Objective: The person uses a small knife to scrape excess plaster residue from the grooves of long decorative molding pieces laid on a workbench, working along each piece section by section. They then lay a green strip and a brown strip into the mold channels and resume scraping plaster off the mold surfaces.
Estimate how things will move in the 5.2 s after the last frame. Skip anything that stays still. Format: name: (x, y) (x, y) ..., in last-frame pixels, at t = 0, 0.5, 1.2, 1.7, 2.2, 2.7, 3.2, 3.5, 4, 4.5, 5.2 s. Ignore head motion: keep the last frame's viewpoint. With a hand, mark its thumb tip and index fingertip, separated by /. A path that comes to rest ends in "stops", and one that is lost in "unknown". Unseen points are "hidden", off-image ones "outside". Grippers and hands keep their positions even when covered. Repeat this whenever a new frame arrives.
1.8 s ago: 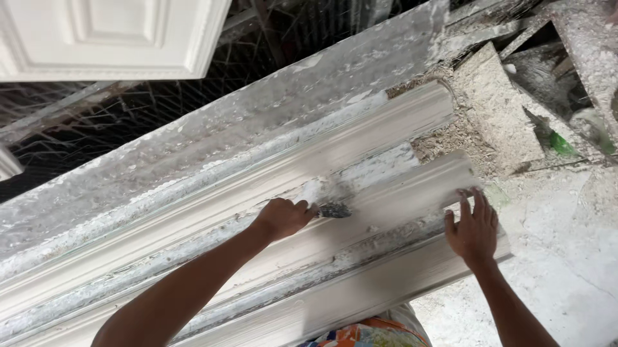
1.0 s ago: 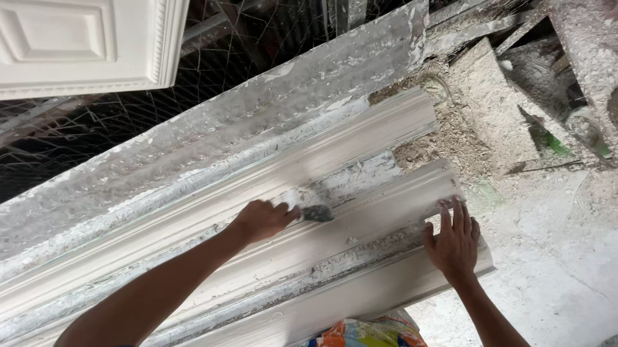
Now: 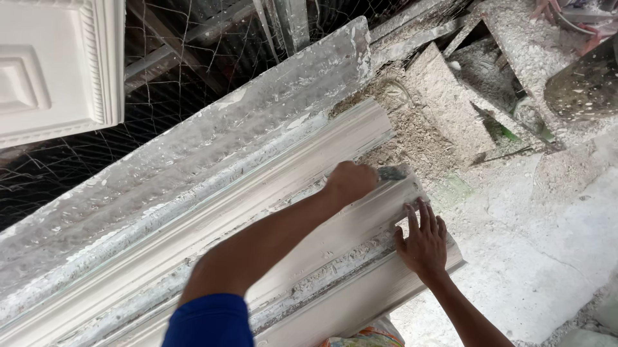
small plaster-stained scraping knife: (388, 173) (401, 165) outside outside outside outside outside outside outside outside outside
left hand: (357, 183)/(356, 181) (381, 174)/(379, 174) outside outside outside outside outside outside outside outside outside
right hand: (398, 228)/(409, 204) (403, 222)/(410, 198) (227, 322)/(220, 313) outside outside outside outside outside outside outside outside

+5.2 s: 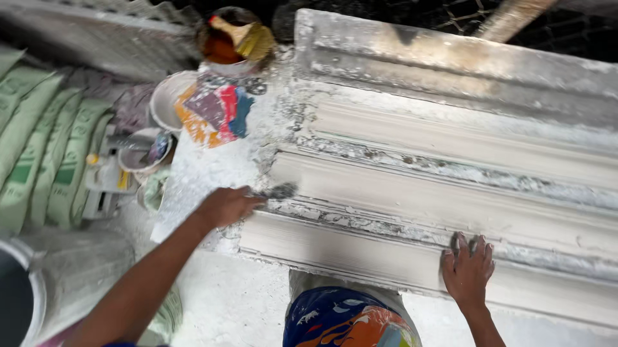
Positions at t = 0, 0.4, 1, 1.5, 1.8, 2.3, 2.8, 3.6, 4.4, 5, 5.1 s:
small plaster-stained scraping knife: (273, 193) (343, 205) (535, 246) outside outside outside outside outside outside outside outside
left hand: (257, 212)/(271, 202) (325, 218)/(319, 216) (514, 260)/(513, 258) outside outside outside outside outside outside outside outside
right hand: (447, 252)/(459, 235) (463, 274)/(485, 263) (475, 287)/(495, 277) outside outside outside outside outside outside outside outside

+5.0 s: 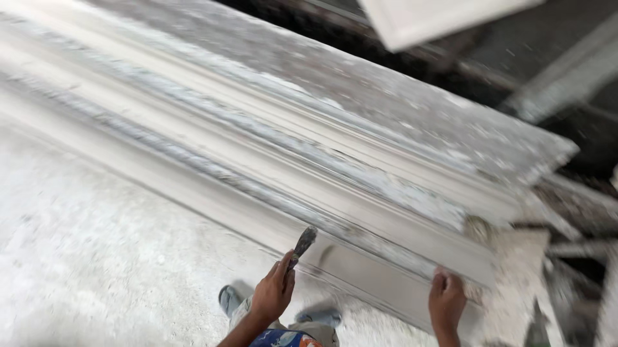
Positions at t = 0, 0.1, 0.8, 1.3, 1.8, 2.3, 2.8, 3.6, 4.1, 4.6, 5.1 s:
small plaster-stained scraping knife: (301, 247) (266, 245) (59, 222) outside outside outside outside outside outside outside outside
left hand: (293, 275)/(290, 252) (264, 274)/(257, 255) (56, 233)/(69, 240) outside outside outside outside outside outside outside outside
right hand: (437, 276)/(439, 276) (388, 255)/(393, 265) (111, 203)/(118, 198) outside outside outside outside outside (52, 152)/(92, 159) (29, 135)/(66, 137) (28, 139)/(65, 144)

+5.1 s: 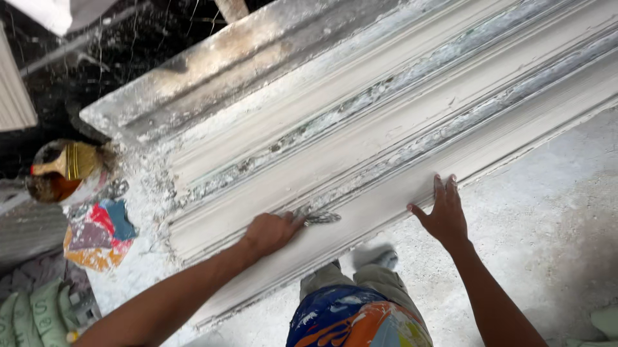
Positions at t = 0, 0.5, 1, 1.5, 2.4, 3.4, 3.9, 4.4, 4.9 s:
small plaster-stained scraping knife: (317, 218) (439, 151) (465, 125) (539, 99) outside outside outside outside outside
left hand: (302, 226)/(307, 213) (413, 160)/(412, 162) (450, 121)/(432, 121) (502, 114)/(527, 96) (603, 64)/(617, 56) outside outside outside outside
right hand: (408, 207)/(440, 175) (446, 216)/(457, 195) (548, 139)/(570, 117) (543, 131)/(577, 108) outside outside outside outside outside

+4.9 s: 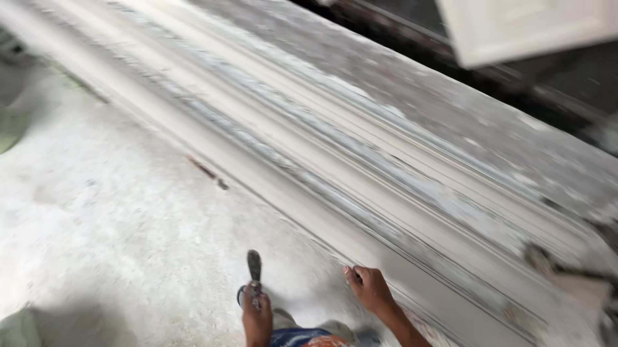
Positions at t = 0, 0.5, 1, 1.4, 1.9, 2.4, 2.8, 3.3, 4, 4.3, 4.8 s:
small plaster-stained scraping knife: (254, 273) (149, 212) (136, 129) (81, 41) (99, 3) (111, 12) (107, 6) (107, 9) (112, 8) (123, 12) (114, 10)
left hand: (263, 293)/(250, 281) (148, 226)/(154, 218) (136, 139)/(137, 135) (78, 43)/(84, 45) (91, 12)/(95, 10) (104, 15)/(108, 20) (97, 12)/(105, 13) (95, 21)/(98, 18) (101, 14)/(107, 17) (115, 12)/(119, 17) (108, 13)/(115, 15)
right hand: (344, 273)/(351, 282) (162, 232)/(171, 219) (154, 155)/(153, 141) (131, 42)/(136, 43) (122, 10)/(133, 4) (119, 20)/(134, 7) (110, 3)/outside outside outside outside outside

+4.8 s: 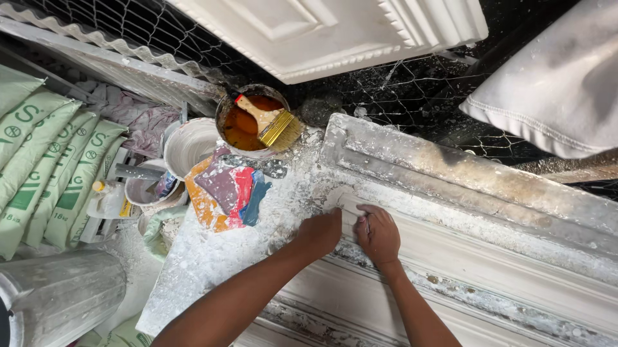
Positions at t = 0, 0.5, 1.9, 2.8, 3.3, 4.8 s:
small plaster-stained scraping knife: (324, 209) (309, 211) (443, 233) (380, 203) (388, 216) outside
left hand: (330, 226)/(330, 219) (321, 202)/(321, 202) (410, 233)/(406, 228) (395, 233)/(393, 226) (351, 204)/(376, 203) outside
right hand: (361, 217)/(366, 226) (361, 217)/(364, 222) (448, 244)/(427, 221) (393, 249)/(390, 220) (568, 337)/(591, 326) outside

